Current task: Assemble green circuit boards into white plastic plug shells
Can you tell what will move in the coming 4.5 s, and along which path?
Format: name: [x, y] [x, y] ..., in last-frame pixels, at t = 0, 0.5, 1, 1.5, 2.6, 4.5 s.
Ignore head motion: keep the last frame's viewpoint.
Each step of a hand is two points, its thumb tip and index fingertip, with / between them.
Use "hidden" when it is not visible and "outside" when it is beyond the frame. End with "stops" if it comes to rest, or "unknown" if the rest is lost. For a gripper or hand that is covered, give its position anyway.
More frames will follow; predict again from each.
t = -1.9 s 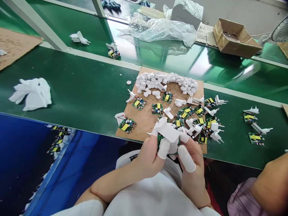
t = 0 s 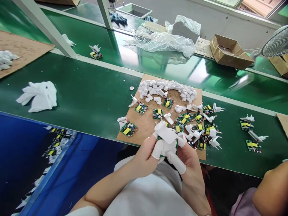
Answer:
green circuit board with white plug: [167, 142] [166, 139] [167, 144] [165, 139] [129, 134] [157, 144]
small white soft pad: hidden hidden hidden hidden [150, 104] [162, 144]
left hand: [165, 139]/[173, 141] [170, 141]/[176, 127] [178, 163]/[177, 149] [163, 141]/[174, 136] [127, 128]/[138, 121] unknown
right hand: [165, 153]/[164, 138] [168, 151]/[166, 138] [172, 145]/[166, 140] [167, 147]/[165, 136] [150, 104]/[150, 102] [164, 157]/[164, 141]

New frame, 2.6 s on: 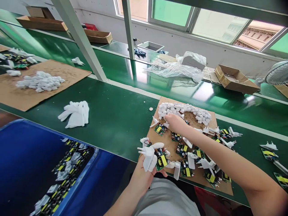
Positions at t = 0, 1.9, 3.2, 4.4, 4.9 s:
green circuit board with white plug: [158, 159] [210, 169] [232, 184] [219, 183] [214, 127]
small white soft pad: [166, 125] [194, 174] [199, 189] [188, 184] hidden
right hand: [166, 124]/[166, 122] [196, 189]/[199, 172] [203, 205]/[203, 178] [190, 199]/[194, 166] [204, 118]/[191, 121]

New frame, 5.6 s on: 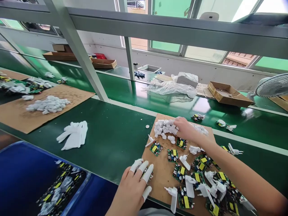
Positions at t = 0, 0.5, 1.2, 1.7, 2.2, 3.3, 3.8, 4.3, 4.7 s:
green circuit board with white plug: [146, 174] [150, 176] [145, 169] [170, 183] [189, 198] [184, 199] [181, 200] [184, 199] [189, 203]
round white soft pad: hidden hidden [165, 138] [173, 159] [189, 204] [181, 197] [177, 198] [180, 198] [188, 204]
left hand: [142, 183]/[151, 168] [150, 182]/[154, 166] [137, 162]/[144, 154] [163, 172]/[169, 169] [183, 187]/[186, 181] [180, 187]/[178, 176] [178, 188]/[175, 176] [180, 188]/[177, 177] [183, 196]/[183, 184]
right hand: [177, 129]/[173, 128] [168, 139]/[164, 138] [166, 139]/[165, 139] [175, 188]/[172, 184] [184, 204]/[187, 180] unknown

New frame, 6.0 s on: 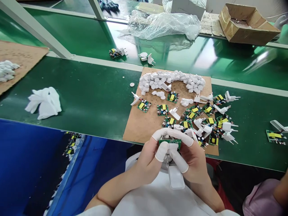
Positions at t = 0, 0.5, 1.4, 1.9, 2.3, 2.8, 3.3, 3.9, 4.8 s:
green circuit board with white plug: [170, 149] [171, 147] [170, 145] [170, 146] [167, 146] [170, 148] [169, 146] [168, 146] [166, 143]
round white soft pad: [171, 148] [171, 148] [172, 144] [171, 146] [167, 146] [170, 148] [169, 147] [168, 146] [167, 143]
left hand: [165, 142]/[174, 132] [166, 140]/[177, 134] [169, 135]/[175, 134] [172, 142]/[178, 133] [166, 149]/[171, 130] [169, 152]/[176, 130] [165, 142]/[176, 132] [170, 152]/[176, 132] [164, 134]/[174, 133]
right hand: [169, 149]/[169, 131] [174, 142]/[166, 136] [171, 144]/[166, 132] [173, 146]/[168, 131] [171, 146]/[165, 132] [167, 147]/[164, 137] [168, 145]/[164, 135] [171, 145]/[165, 131] [167, 142]/[161, 132]

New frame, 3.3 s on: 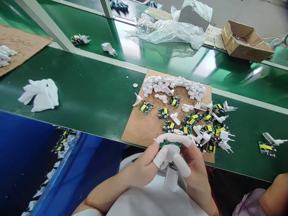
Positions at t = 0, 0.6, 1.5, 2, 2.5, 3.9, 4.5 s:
green circuit board with white plug: [171, 151] [170, 151] [168, 147] [170, 146] [170, 148] [148, 147] [141, 136]
round white soft pad: [171, 152] [170, 151] [168, 148] [170, 146] [170, 148] hidden hidden
left hand: [168, 146]/[176, 137] [172, 157]/[177, 137] [167, 138]/[174, 137] [169, 145]/[175, 133] [172, 153]/[173, 128] [135, 151]/[165, 149] [133, 135]/[139, 118]
right hand: [170, 150]/[167, 140] [174, 150]/[168, 136] [169, 147]/[163, 136] [170, 145]/[166, 133] [165, 146]/[166, 138] [164, 163]/[154, 159] [160, 100]/[159, 101]

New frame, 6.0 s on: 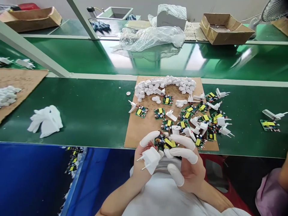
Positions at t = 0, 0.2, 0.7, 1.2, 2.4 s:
green circuit board with white plug: [164, 144] [162, 143] [161, 145] [164, 150] [165, 151]
small white soft pad: [168, 154] [171, 151] [164, 148] [162, 155] hidden
left hand: [156, 147]/[155, 137] [159, 147]/[155, 134] [158, 147]/[156, 137] [160, 152]/[156, 146] [160, 154]/[162, 145]
right hand: [170, 158]/[169, 154] [172, 152]/[173, 154] [167, 149]/[168, 150] [165, 159]/[160, 144] [168, 167]/[161, 148]

